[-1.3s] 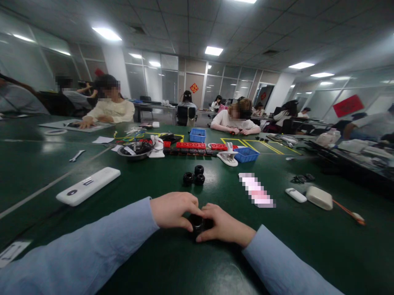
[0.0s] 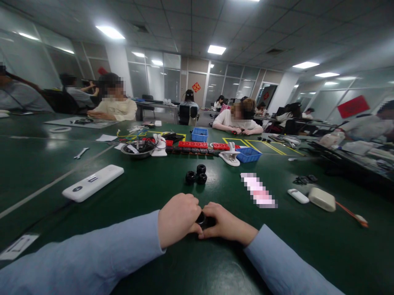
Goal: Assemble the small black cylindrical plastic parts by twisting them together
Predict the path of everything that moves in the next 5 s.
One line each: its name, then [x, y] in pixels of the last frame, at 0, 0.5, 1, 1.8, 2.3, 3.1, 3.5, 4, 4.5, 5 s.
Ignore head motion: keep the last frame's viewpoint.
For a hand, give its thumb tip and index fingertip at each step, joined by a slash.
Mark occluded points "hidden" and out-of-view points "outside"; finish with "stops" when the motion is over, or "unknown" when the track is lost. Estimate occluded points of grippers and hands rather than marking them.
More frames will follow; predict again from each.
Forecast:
left hand: [202, 233]/[195, 218] [206, 235]/[193, 216] [215, 231]/[191, 214] [195, 225]/[210, 222] [195, 226]/[210, 218] [200, 230]/[208, 217] [205, 230]/[197, 215] [213, 225]/[195, 213] [197, 229]/[210, 216] [193, 229]/[204, 215]
right hand: [198, 241]/[201, 226] [198, 240]/[202, 226] [198, 241]/[204, 228] [198, 241]/[196, 224] [199, 240]/[196, 222] [198, 241]/[192, 219] [198, 241]/[200, 226] [198, 241]/[206, 228] [198, 241]/[198, 225] [197, 242]/[195, 225]

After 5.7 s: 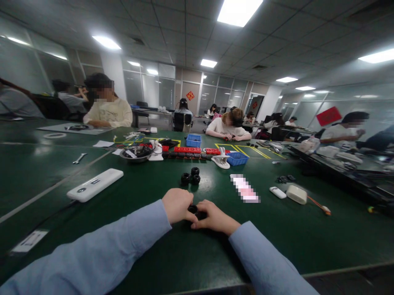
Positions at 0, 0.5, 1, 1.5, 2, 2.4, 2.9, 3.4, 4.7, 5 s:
left hand: [197, 221]/[188, 206] [205, 210]/[187, 201] [186, 220]/[201, 211] [188, 220]/[199, 210] [192, 221]/[194, 209] [201, 219]/[187, 207] [202, 201]/[184, 201] [190, 217]/[201, 209] [195, 220]/[195, 209] [197, 220]/[191, 210]

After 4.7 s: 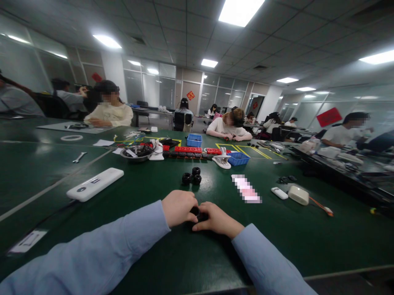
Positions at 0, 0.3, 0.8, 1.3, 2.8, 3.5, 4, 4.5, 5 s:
left hand: [197, 221]/[197, 210] [199, 221]/[193, 210] [202, 218]/[191, 210] [210, 214]/[189, 207] [196, 227]/[193, 210] [210, 220]/[187, 210] [200, 213]/[194, 200] [189, 220]/[203, 213] [194, 223]/[199, 211]

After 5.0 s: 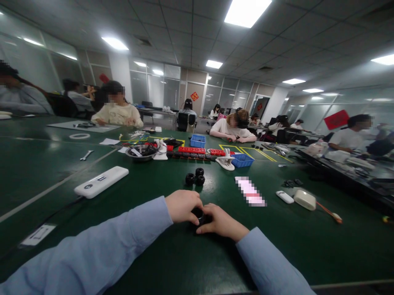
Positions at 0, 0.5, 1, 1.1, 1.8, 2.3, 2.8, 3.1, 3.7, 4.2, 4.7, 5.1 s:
left hand: [198, 224]/[202, 212] [205, 223]/[195, 209] [210, 213]/[190, 208] [206, 216]/[196, 207] [194, 224]/[208, 216] [199, 227]/[199, 213] [207, 225]/[193, 210] [214, 223]/[192, 208] [200, 217]/[203, 204] [194, 219]/[206, 212] [196, 219]/[205, 212] [196, 221]/[203, 212]

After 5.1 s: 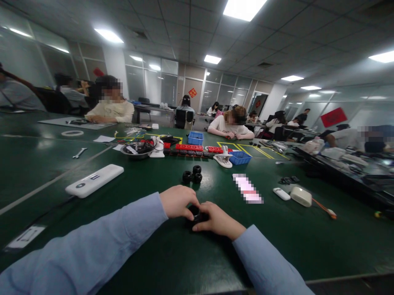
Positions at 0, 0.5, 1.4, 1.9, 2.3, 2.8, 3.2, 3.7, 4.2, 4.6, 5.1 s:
left hand: [193, 220]/[200, 211] [196, 222]/[194, 208] [206, 212]/[190, 204] [191, 218]/[202, 212] [192, 219]/[201, 211] [198, 220]/[194, 208] [203, 218]/[189, 208] [208, 205]/[185, 204] [193, 214]/[201, 207] [189, 218]/[202, 209] [191, 219]/[198, 211]

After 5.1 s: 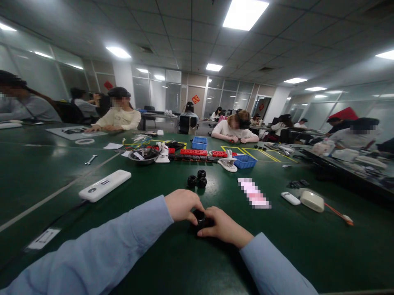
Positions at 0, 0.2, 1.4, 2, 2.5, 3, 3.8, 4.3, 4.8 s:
left hand: [197, 223]/[204, 214] [200, 227]/[199, 212] [212, 208]/[200, 197] [198, 222]/[209, 215] [201, 223]/[206, 214] [208, 224]/[197, 214] [207, 205]/[195, 199] [195, 225]/[211, 218] [197, 225]/[209, 216]

